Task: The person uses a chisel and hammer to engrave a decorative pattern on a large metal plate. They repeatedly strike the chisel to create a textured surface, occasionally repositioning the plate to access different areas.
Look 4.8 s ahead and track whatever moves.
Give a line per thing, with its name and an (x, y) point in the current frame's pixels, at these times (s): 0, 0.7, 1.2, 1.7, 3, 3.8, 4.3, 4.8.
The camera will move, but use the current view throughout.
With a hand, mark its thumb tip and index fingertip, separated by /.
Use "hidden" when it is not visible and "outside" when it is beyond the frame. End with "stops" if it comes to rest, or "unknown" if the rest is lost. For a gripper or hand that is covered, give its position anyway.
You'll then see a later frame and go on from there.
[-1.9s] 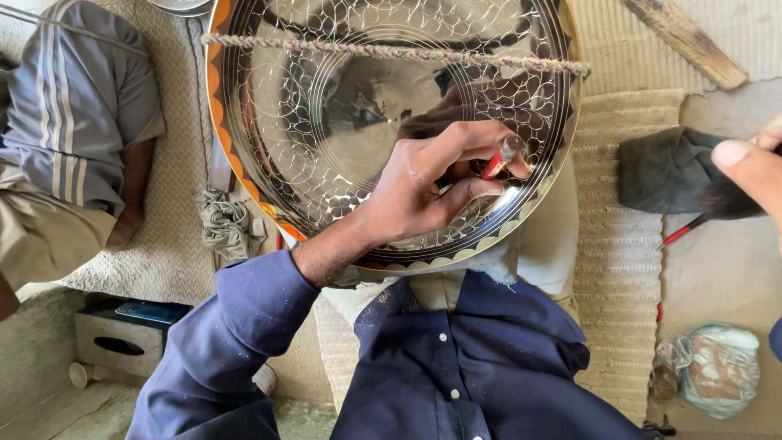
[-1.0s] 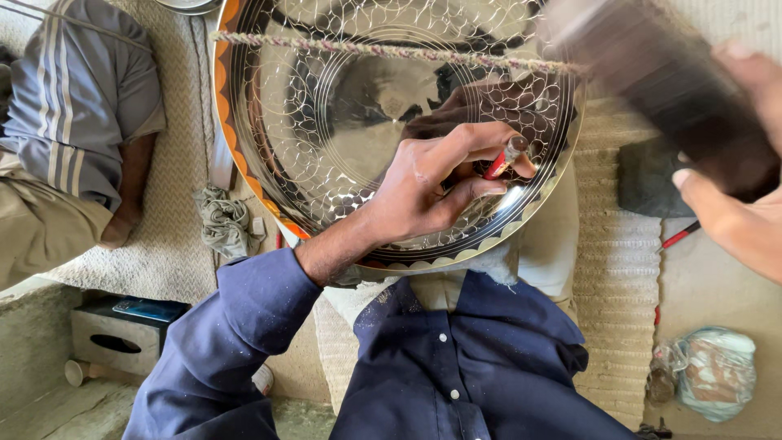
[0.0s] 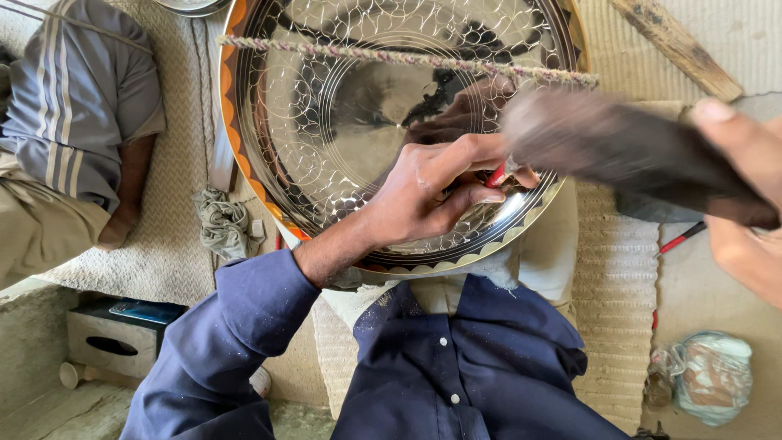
red-handled chisel: (500, 174) (496, 179) (489, 131) (484, 146) (506, 153) (499, 155) (507, 148) (509, 149)
dark wooden mallet bar: (635, 153) (625, 170) (685, 224) (722, 170) (747, 92) (593, 123) (681, 88) (717, 86)
left hand: (497, 197)/(512, 144) (496, 191)/(516, 143) (492, 162)/(491, 99) (492, 175)/(487, 113) (499, 179)/(510, 126) (499, 178)/(514, 123) stops
right hand: (725, 196)/(695, 134) (706, 210)/(693, 155) (569, 238)/(624, 211) (623, 234)/(681, 201) (683, 168)/(677, 106) (668, 170)/(661, 65) (677, 171)/(696, 75) (681, 161)/(682, 101)

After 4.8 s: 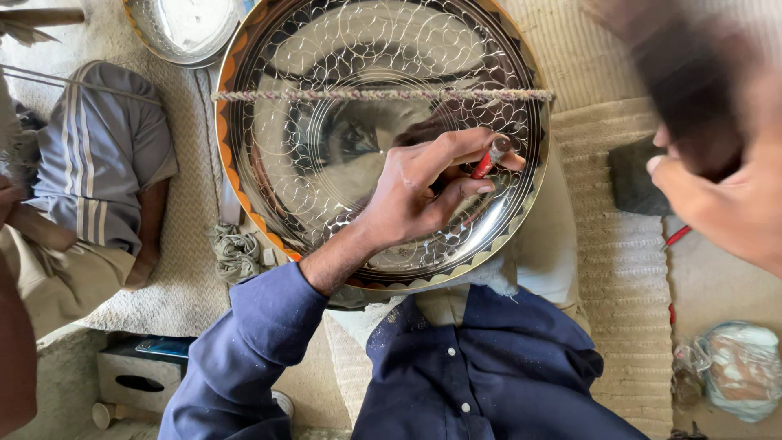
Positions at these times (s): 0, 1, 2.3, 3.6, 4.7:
dark wooden mallet bar: (678, 83) (688, 76) (594, 105) (592, 103) (702, 88)
right hand: (658, 156)/(645, 100) (660, 161)/(626, 76) (661, 150)/(645, 63) (639, 166)/(646, 69) (657, 167)/(679, 110)

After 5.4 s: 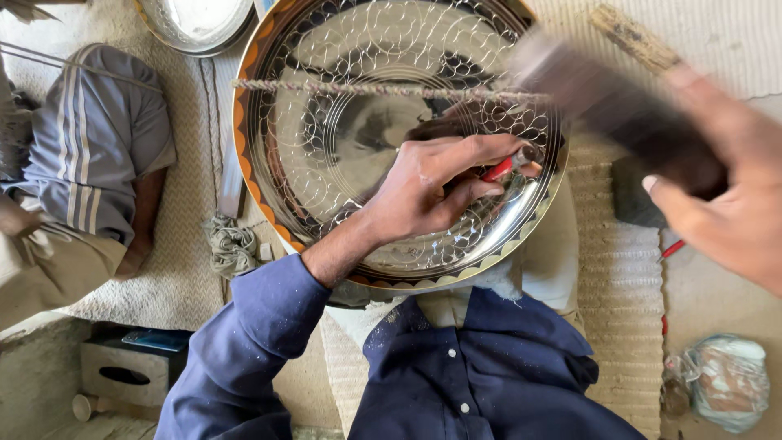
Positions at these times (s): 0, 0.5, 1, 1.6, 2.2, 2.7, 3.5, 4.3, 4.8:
red-handled chisel: (505, 167) (505, 168) (506, 170) (511, 171) (509, 172) (512, 177) (313, 204) (468, 199) (464, 204)
dark wooden mallet bar: (621, 116) (608, 131) (659, 111) (655, 141) (659, 149) (666, 155) (683, 182) (698, 112) (769, 169)
left hand: (493, 190)/(521, 144) (489, 188)/(518, 139) (490, 190)/(520, 145) (479, 186)/(523, 142) (500, 195)/(531, 146) (493, 193)/(527, 148) (350, 218)/(304, 184) (480, 227)/(457, 172) (476, 222)/(455, 172)
right hand: (662, 182)/(677, 148) (670, 179)/(679, 147) (673, 183)/(688, 151) (703, 188)/(702, 159) (721, 185)/(721, 162) (728, 192)/(745, 144) (620, 222)/(684, 172) (651, 224)/(674, 177) (705, 161)/(724, 154)

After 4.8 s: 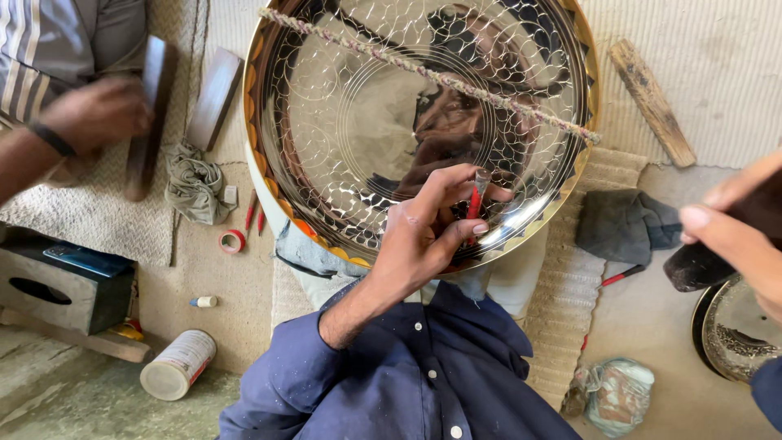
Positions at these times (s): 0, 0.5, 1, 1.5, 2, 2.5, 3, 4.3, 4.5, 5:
red-handled chisel: (475, 203) (479, 204) (478, 209) (484, 193) (510, 209) stops
dark wooden mallet bar: (731, 238) (636, 120) (564, 180) (646, 152) (664, 208) (634, 197) (630, 188) (734, 264) (617, 193) (625, 182)
left hand: (480, 224)/(477, 169) (482, 224)/(479, 170) (478, 226)/(478, 174) (492, 213)/(492, 156) (501, 236)/(525, 181) (503, 238)/(528, 179) (500, 233)/(523, 177) (501, 232)/(527, 177) (502, 231)/(529, 176) (504, 231)/(524, 182)
right hand: (683, 218)/(699, 216) (648, 222)/(622, 129) (648, 225)/(620, 128) (621, 232)/(681, 148) (658, 263)/(701, 234) (672, 256)/(684, 237) (673, 257)/(697, 199) (707, 236)/(722, 234) (689, 244)/(702, 219) (673, 239)/(685, 213)

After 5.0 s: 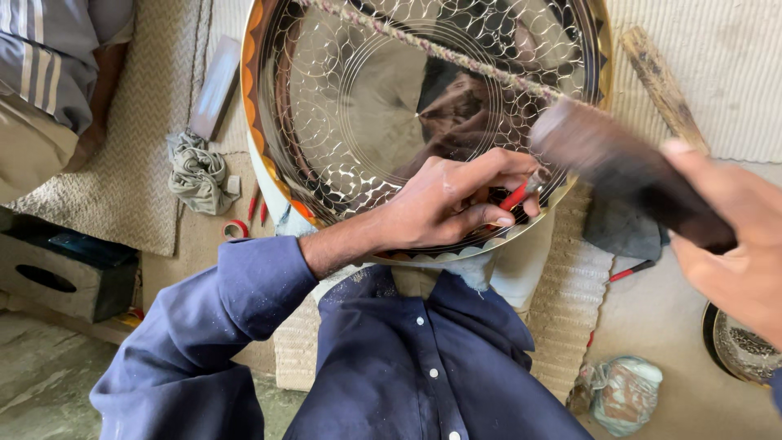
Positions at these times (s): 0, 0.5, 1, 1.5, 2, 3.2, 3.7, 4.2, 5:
large engraved metal plate: (423, 100) (423, 100) (423, 100) (423, 100) (423, 100) (423, 100) (423, 100) (437, 142) (443, 163)
red-handled chisel: (517, 196) (514, 200) (517, 197) (519, 196) (515, 200) outside (420, 330) (398, 218) (291, 129)
dark wooden mallet bar: (635, 175) (616, 183) (628, 177) (631, 177) (765, 144) (645, 311) (666, 317) (721, 177) (735, 218)
braided rope: (452, 56) (452, 56) (452, 56) (452, 56) (452, 56) (452, 56) (452, 56) (452, 56) (434, 213)
left hand: (508, 220)/(531, 168) (504, 221)/(534, 163) (507, 220)/(531, 172) (509, 219)/(535, 169) (499, 219)/(531, 168) outside (433, 393)/(463, 413) (412, 221)/(395, 200) (311, 134)/(277, 105)
right hand: (684, 235)/(698, 207) (667, 218)/(679, 206) (680, 231)/(690, 209) (668, 229)/(690, 183) (716, 221)/(726, 221) (580, 302)/(693, 303) (588, 293)/(667, 271) (593, 207)/(649, 194) (573, 247)/(625, 236)

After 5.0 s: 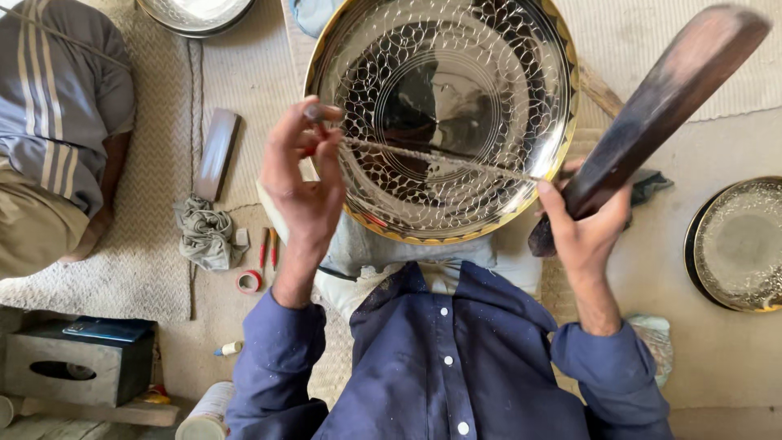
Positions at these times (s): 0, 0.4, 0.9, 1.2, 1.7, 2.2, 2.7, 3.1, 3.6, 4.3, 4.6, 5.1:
large engraved metal plate: (440, 108) (452, 95) (467, 77) (457, 74) (451, 74) (411, 61) (411, 61) (411, 61) (411, 61) (387, 49) (389, 54) (403, 76)
red-handled chisel: (316, 120) (317, 106) hidden hidden hidden hidden hidden hidden hidden (235, 79) (302, 17) outside
dark wooden mallet bar: (641, 128) (649, 107) (649, 25) (610, 59) (579, 165) hidden hidden hidden hidden hidden hidden hidden
braided rope: (437, 159) (445, 137) outside outside (473, 0) outside outside outside outside outside outside outside
left hand: (328, 127)/(309, 97) (329, 128)/(310, 82) outside outside outside (241, 164)/(226, 152) (320, 247)/(335, 244) (315, 250)/(330, 246) (299, 255)/(311, 248) (266, 73)/(232, 37) (286, 20)/outside (286, 9)/outside
right hand: (542, 188)/(576, 169) (570, 158)/(599, 138) (620, 23)/outside (585, 111)/(609, 96) (555, 167)/(573, 157) (542, 199)/(564, 181) (511, 201)/(527, 187) (511, 197)/(526, 185) (511, 194)/(524, 184) (532, 64)/(536, 32) (530, 4)/(524, 18) (543, 97)/(549, 82)

